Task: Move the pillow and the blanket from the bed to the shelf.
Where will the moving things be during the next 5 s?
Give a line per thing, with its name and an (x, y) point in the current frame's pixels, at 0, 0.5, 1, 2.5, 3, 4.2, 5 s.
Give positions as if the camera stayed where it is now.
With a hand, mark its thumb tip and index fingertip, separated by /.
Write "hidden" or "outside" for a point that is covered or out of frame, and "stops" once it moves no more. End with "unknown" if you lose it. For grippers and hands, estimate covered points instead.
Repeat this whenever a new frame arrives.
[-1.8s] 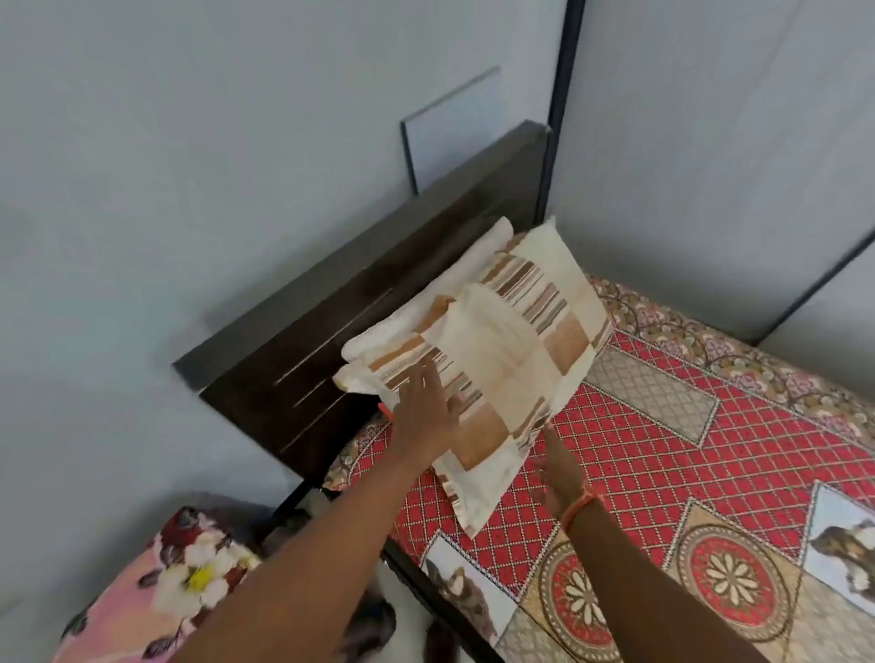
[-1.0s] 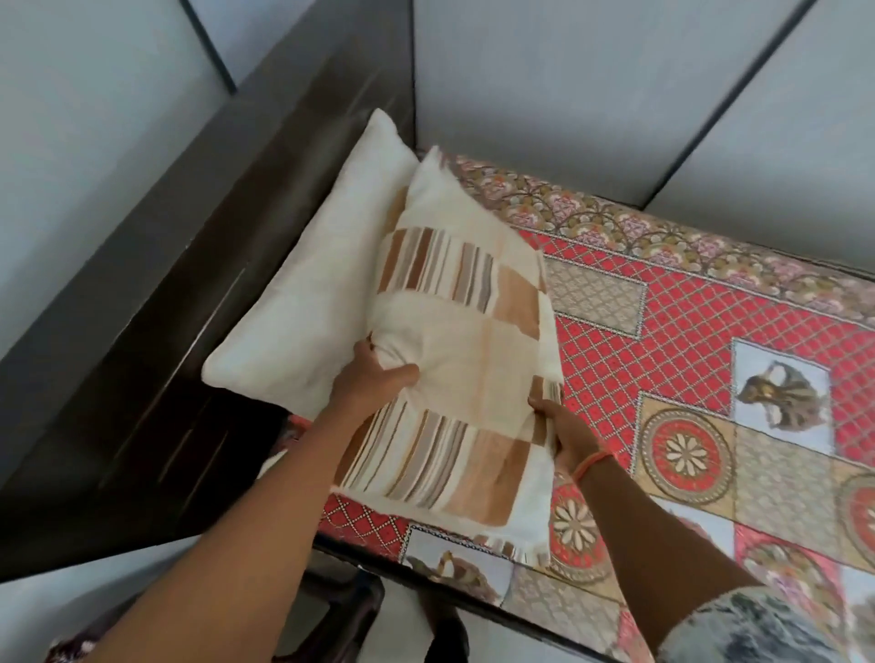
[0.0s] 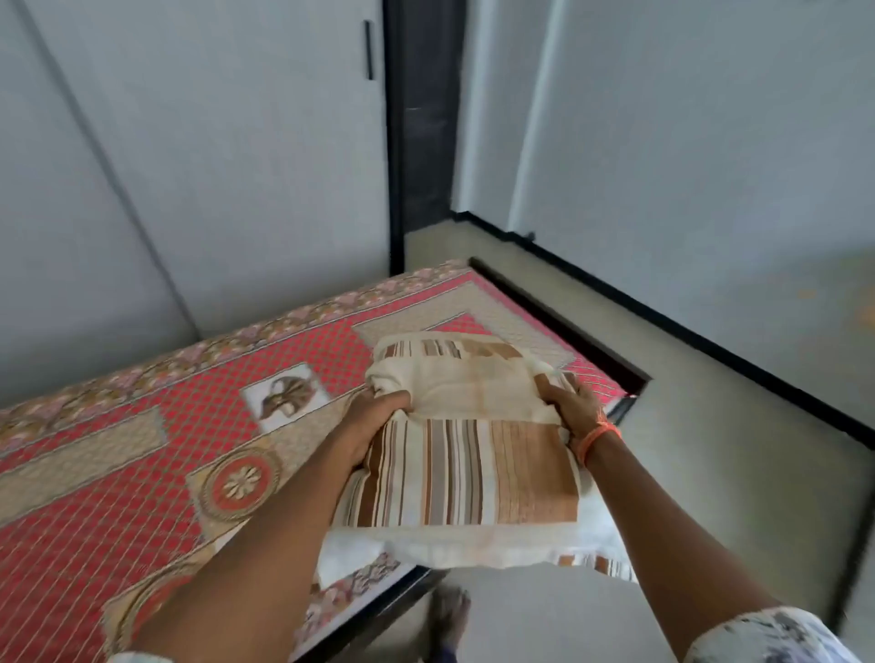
cream pillow with brown striped patches: (468, 431) (754, 283) outside outside outside stops
left hand: (415, 409)/(411, 403) (699, 270)/(693, 268) outside outside (777, 294)/(749, 296) outside outside
right hand: (533, 385)/(542, 385) (843, 281)/(846, 289) outside outside (805, 287)/(804, 282) (68, 469)/(92, 485) outside

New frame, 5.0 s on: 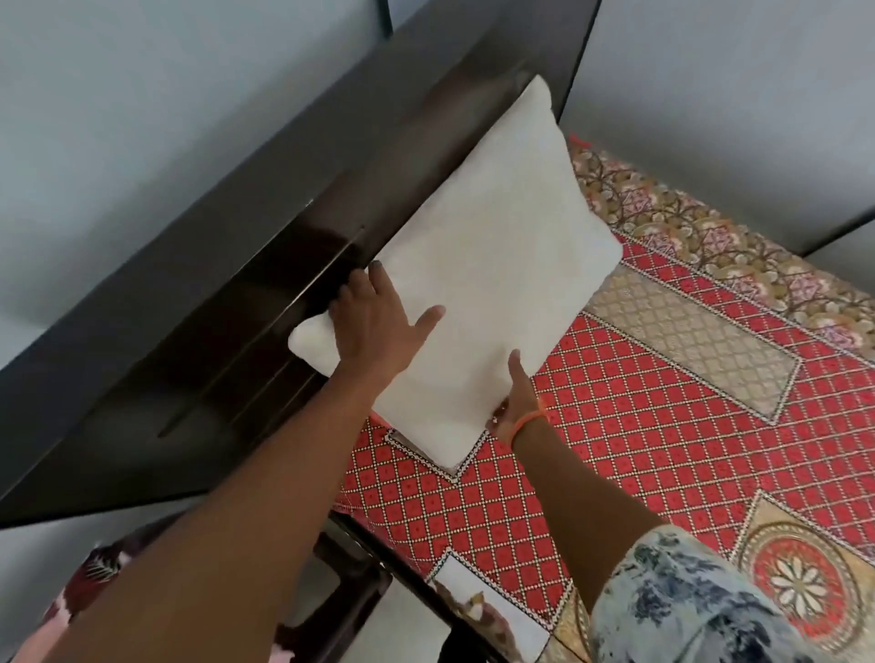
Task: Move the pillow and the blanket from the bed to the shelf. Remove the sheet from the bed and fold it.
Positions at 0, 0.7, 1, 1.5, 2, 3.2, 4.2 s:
plain white pillow: (476, 273) outside hidden hidden hidden hidden hidden
left hand: (437, 305)/(371, 265) (670, 632)/(620, 570) outside unknown
right hand: (506, 348)/(488, 372) outside unknown

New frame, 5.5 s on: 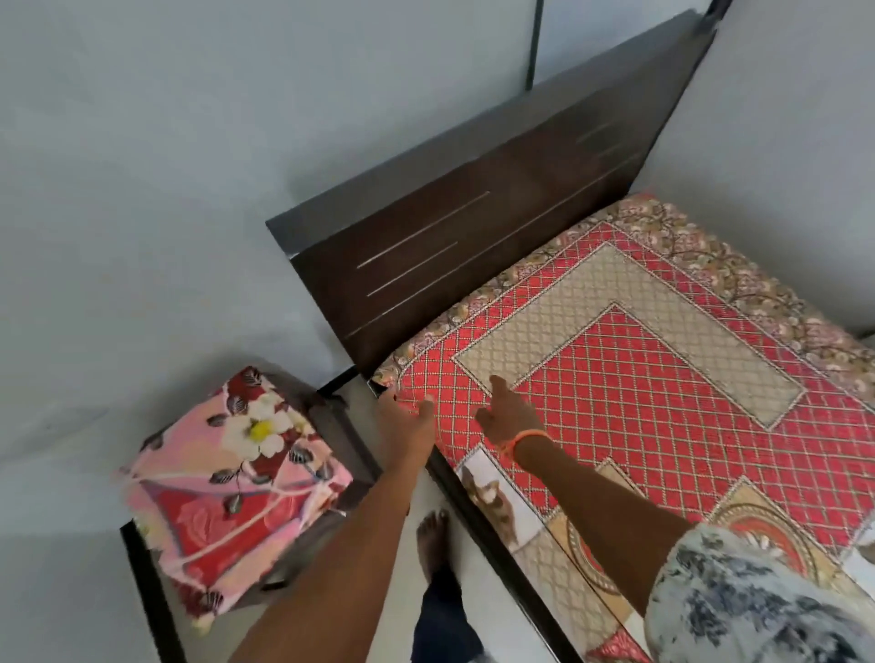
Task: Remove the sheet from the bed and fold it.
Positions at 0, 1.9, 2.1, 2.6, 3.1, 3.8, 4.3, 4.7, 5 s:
red patterned bedsheet: (656, 417) (703, 410) (695, 388) (653, 309) (699, 389) (794, 531) outside outside outside
left hand: (429, 392)/(391, 385) (600, 383)/(588, 330) (580, 355)/(581, 291) (575, 354)/(572, 287) (577, 356)/(576, 297) (608, 450)/(597, 448) (680, 494)/(663, 470) outside outside
right hand: (475, 403)/(492, 372) (646, 431)/(650, 442) (619, 323)/(623, 341) (597, 245)/(610, 251) (618, 350)/(621, 354) (647, 472)/(647, 506) (747, 539)/(758, 535) outside outside

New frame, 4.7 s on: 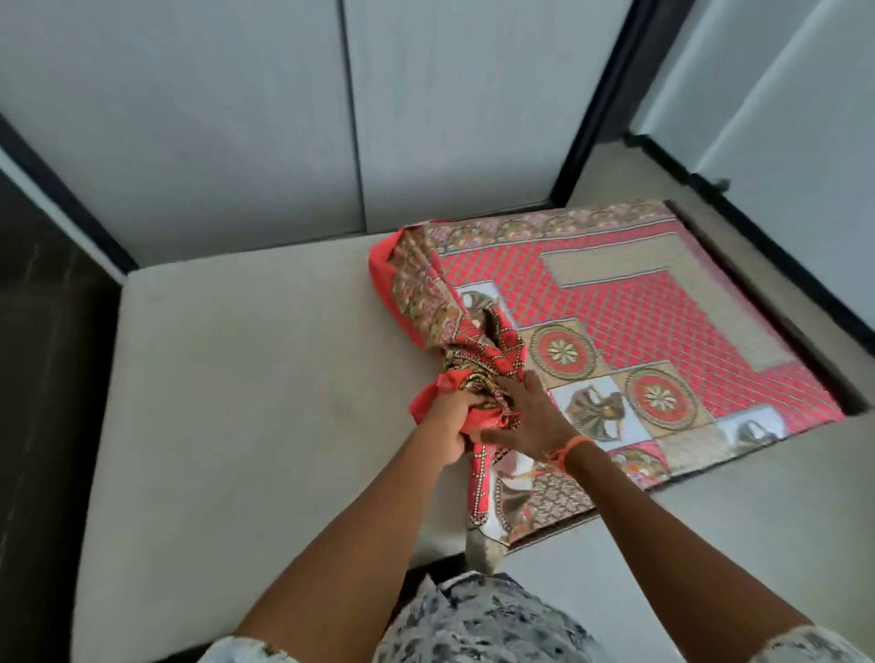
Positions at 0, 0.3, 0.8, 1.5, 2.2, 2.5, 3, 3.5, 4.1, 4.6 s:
red patterned bedsheet: (588, 349) (626, 346) (719, 318) (686, 303) (705, 320) (668, 307) (633, 294) (585, 288) (603, 274) (627, 294)
left hand: (489, 404)/(493, 402) (614, 400)/(609, 400) (815, 344)/(809, 310) (797, 382)/(750, 351) (818, 348)/(766, 365) (733, 339)/(718, 336) (672, 298)/(633, 267) (673, 283)/(616, 261) (667, 285)/(610, 264) (661, 294)/(632, 284)
right hand: (481, 434)/(496, 384) (622, 410)/(611, 382) (853, 310)/(850, 283) (803, 388)/(820, 400) (788, 371)/(782, 380) (750, 349)/(741, 355) (698, 295)/(697, 294) (667, 227)/(683, 224) (665, 235)/(665, 242) (683, 291)/(683, 294)

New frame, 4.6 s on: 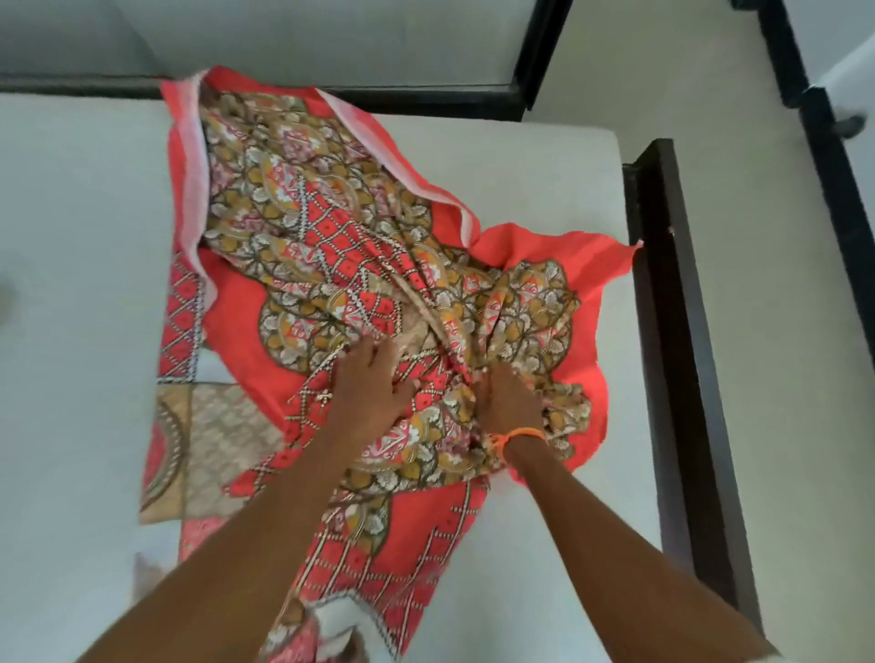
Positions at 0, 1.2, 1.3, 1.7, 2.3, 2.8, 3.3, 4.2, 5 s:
red patterned bedsheet: (383, 342) (275, 481) (271, 489) (267, 535) outside outside outside outside outside
left hand: (417, 374)/(384, 330) outside outside unknown
right hand: (479, 378)/(492, 377) (455, 497)/(512, 459) (261, 575)/(363, 461) unknown

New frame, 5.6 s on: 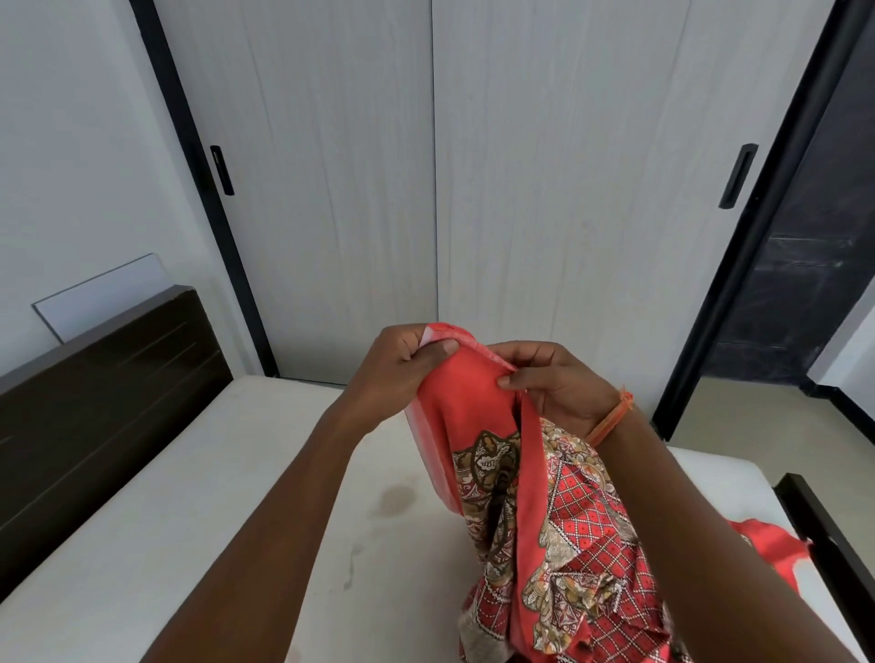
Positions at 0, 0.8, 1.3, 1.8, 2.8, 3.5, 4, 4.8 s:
red patterned bedsheet: (547, 526) (546, 526) (545, 537) (545, 550) (551, 565) (552, 537) (556, 522) (562, 524)
left hand: (452, 337)/(471, 342) (458, 348)/(443, 341) (448, 364)/(459, 357) (444, 370)/(442, 356) (466, 367)/(468, 354) (445, 249)/(451, 249) (439, 202)/(447, 198) (334, 259)/(334, 256)
right hand: (495, 391)/(477, 360) (486, 366)/(473, 360) (468, 370)/(467, 372) (461, 400)/(467, 396) (488, 397)/(485, 373) (556, 440)/(553, 417) (540, 436)/(547, 439) (625, 417)/(629, 423)

